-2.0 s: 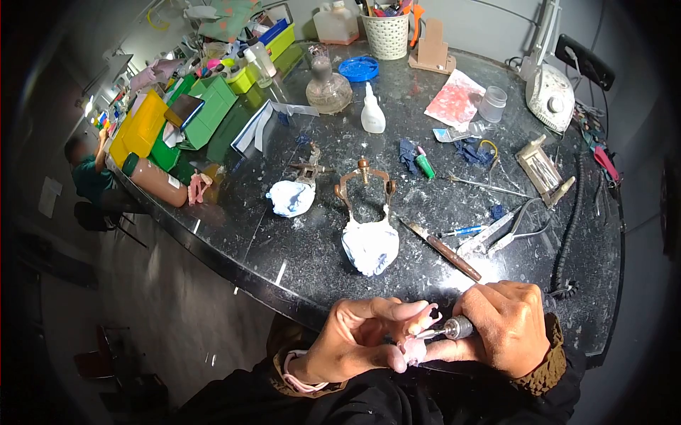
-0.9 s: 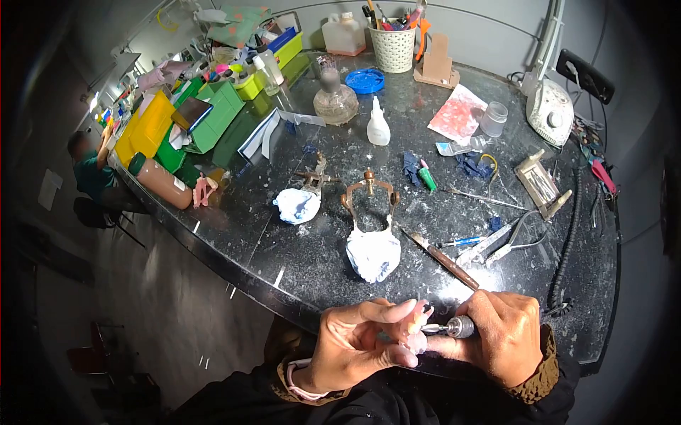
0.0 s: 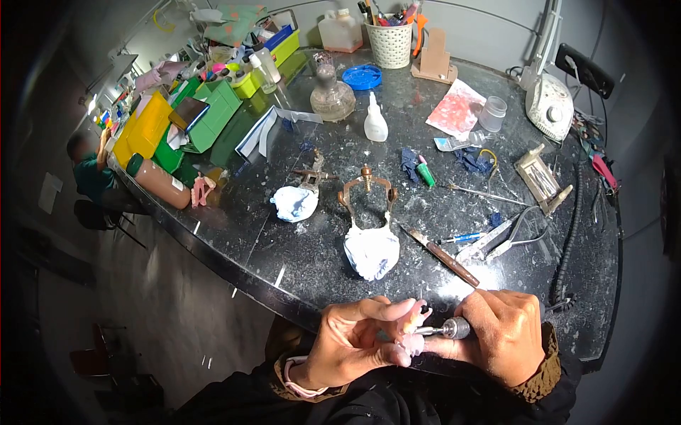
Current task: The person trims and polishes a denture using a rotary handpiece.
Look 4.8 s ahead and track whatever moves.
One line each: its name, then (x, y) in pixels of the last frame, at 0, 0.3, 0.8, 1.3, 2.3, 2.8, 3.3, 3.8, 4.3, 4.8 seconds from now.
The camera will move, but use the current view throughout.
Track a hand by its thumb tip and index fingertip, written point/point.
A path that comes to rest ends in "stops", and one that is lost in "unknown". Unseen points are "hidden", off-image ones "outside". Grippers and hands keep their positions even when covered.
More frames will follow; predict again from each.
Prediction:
pink partial denture: (411, 338) (412, 344) (414, 345) (412, 337) (383, 309) (418, 302) stops
black rotary handpiece: (466, 327) (469, 328) (466, 330) (462, 337) (500, 359) outside outside outside outside (384, 416)
small metal bur: (426, 330) (430, 333) (427, 336) (424, 347) (479, 381) hidden hidden hidden hidden hidden
left hand: (399, 361)/(403, 300) (397, 368)/(414, 299) (389, 374)/(418, 307) (391, 363)/(421, 304) (366, 339)/(377, 311) outside outside outside outside unknown
right hand: (425, 345)/(469, 320) (422, 355)/(468, 320) (418, 355)/(476, 329) (421, 362)/(464, 329) (450, 334)/(464, 317) unknown

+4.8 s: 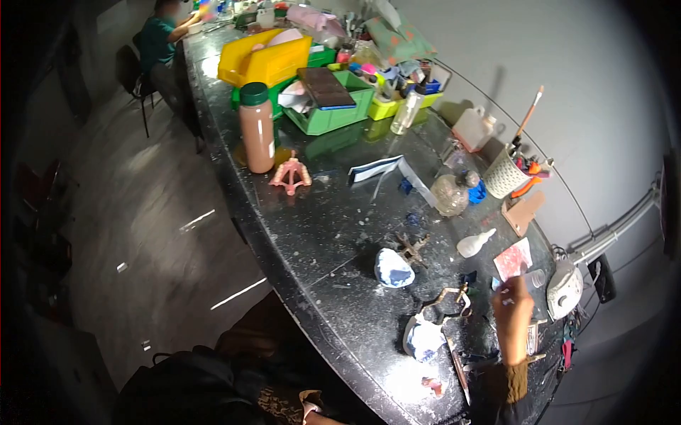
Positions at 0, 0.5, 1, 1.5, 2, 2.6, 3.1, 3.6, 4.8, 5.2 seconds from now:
pink partial denture: (433, 387) (433, 387) (433, 387) (433, 387) (433, 387) (436, 388) (451, 412) (452, 422) outside outside
black rotary handpiece: outside outside outside outside outside (514, 382) (491, 414) (490, 424) outside outside
pink polishing bur: hidden (502, 386) (509, 405) (477, 422) outside (512, 360) (465, 416) outside outside outside

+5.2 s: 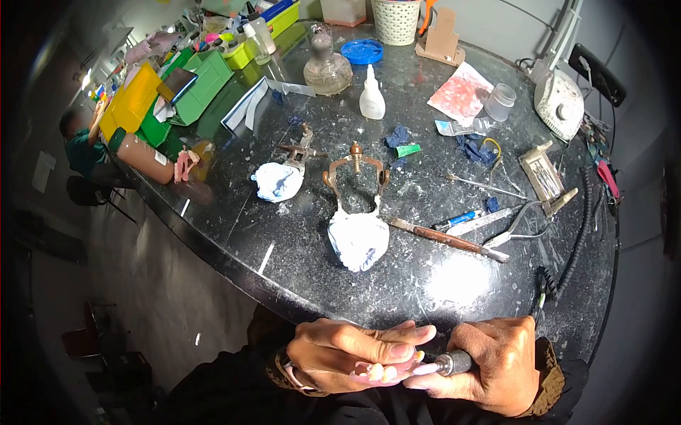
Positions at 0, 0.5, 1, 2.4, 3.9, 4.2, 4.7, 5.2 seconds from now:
pink partial denture: (384, 371) (384, 366) (382, 371) (421, 332) (438, 341) (422, 322) (413, 320) (407, 316)
black rotary handpiece: (463, 360) (462, 361) (461, 359) (480, 344) (485, 348) (476, 340) (470, 337) (473, 329)
pink polishing bur: (426, 369) (424, 371) (422, 369) (441, 358) (446, 370) (435, 352) (430, 349) (434, 338)
left hand: (404, 363)/(403, 356) (405, 363)/(405, 356) (406, 363)/(406, 358) (415, 365)/(420, 351) (413, 362)/(429, 354) (411, 347)/(426, 333) (410, 345)/(421, 324) (411, 346)/(422, 328)
right hand: (403, 392)/(462, 361) (403, 388)/(463, 358) (402, 386)/(465, 358) (419, 381)/(491, 343) (440, 383)/(504, 338) (428, 360)/(496, 333) (425, 352)/(492, 332) (424, 342)/(494, 328)

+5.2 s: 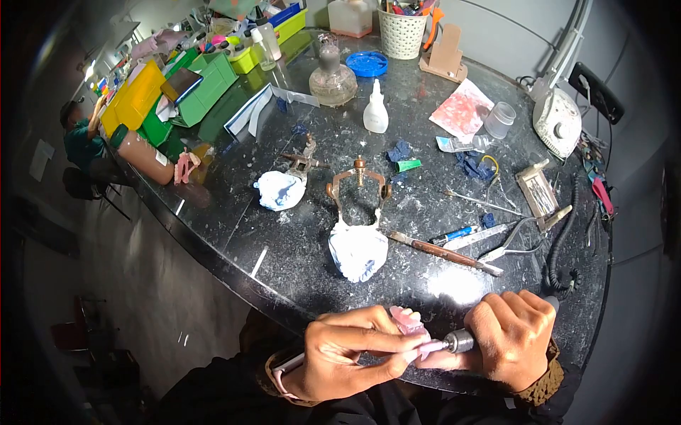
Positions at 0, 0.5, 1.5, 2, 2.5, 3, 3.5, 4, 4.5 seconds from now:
pink partial denture: (410, 326) (412, 329) (421, 351) (447, 377) (314, 406) outside (322, 374) (319, 366) (321, 364)
black rotary handpiece: (468, 339) (468, 351) (483, 386) (508, 360) hidden hidden (401, 350) (395, 359) (398, 360)
pink polishing bur: (431, 347) (430, 363) (448, 422) (487, 383) (456, 380) (419, 373) (379, 362) (361, 370) (365, 373)
left hand: (409, 355)/(421, 337) (408, 357)/(415, 346) (402, 376)/(408, 318) (408, 392)/(420, 379) (314, 423)/(305, 412) outside/(288, 404) (312, 403)/(320, 347) (308, 409)/(320, 339) (314, 404)/(320, 337)
right hand: (421, 351)/(488, 338) (425, 356)/(488, 347) (447, 355)/(453, 331) (447, 377)/(499, 329) unknown

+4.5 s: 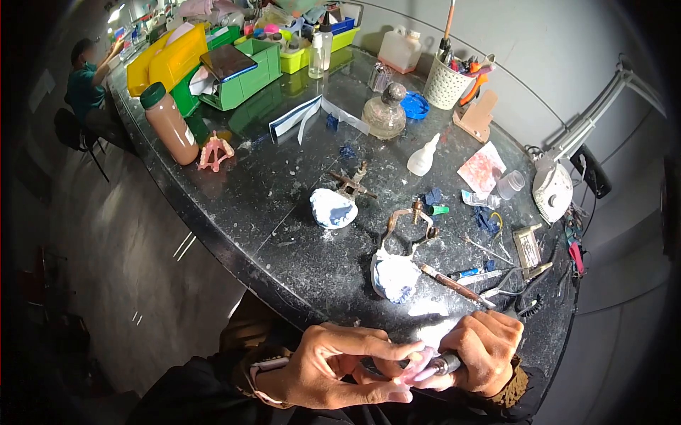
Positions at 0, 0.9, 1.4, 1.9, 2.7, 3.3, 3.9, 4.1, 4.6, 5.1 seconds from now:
pink partial denture: (416, 367) (417, 371) (412, 356) (431, 337) (417, 343) (412, 345) (404, 341) (403, 342) (409, 359) (410, 365)
black rotary handpiece: (452, 361) (461, 358) (468, 358) (480, 352) (455, 349) (446, 358) (440, 358) (444, 355) (458, 344) (447, 359)
pink polishing bur: (425, 374) (438, 371) (447, 372) (474, 358) (423, 356) (412, 369) (410, 370) (414, 366) (425, 355) (415, 376)
left hand: (404, 401)/(418, 345) (397, 403)/(418, 355) (394, 378)/(410, 353) (418, 377)/(428, 321) (410, 356)/(420, 354) (410, 348)/(416, 355) (402, 350)/(404, 354) (402, 351)/(403, 355) (401, 363)/(409, 369) (404, 368)/(401, 378)
right hand: (406, 379)/(455, 347) (410, 377)/(455, 347) (413, 378)/(453, 344) (429, 360)/(441, 346) (412, 369)/(464, 344) (403, 370)/(453, 347) (400, 368)/(457, 348) (400, 368)/(460, 348) (414, 364)/(474, 341) (413, 367)/(465, 349)

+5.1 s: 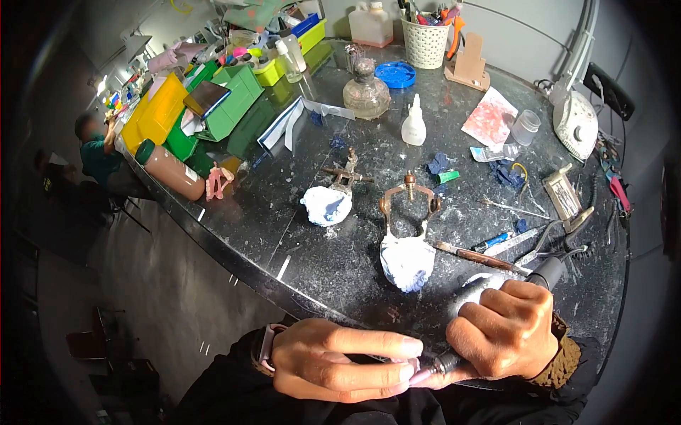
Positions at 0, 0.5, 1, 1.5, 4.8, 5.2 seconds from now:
pink partial denture: (410, 367) (404, 367) (400, 371) (395, 371) hidden (393, 334)
pink polishing bur: (420, 377) (420, 375) (418, 377) (420, 372) hidden (423, 360)
left hand: (404, 369)/(396, 382) (403, 373)/(395, 383) (395, 370)/(391, 385) (399, 365)/(387, 383) (389, 358)/(395, 300) (396, 349)/(400, 293)
right hand: (419, 367)/(482, 342) (420, 367)/(482, 341) (411, 386)/(474, 343) (408, 390)/(466, 349) (414, 355)/(459, 331) (412, 365)/(466, 336)

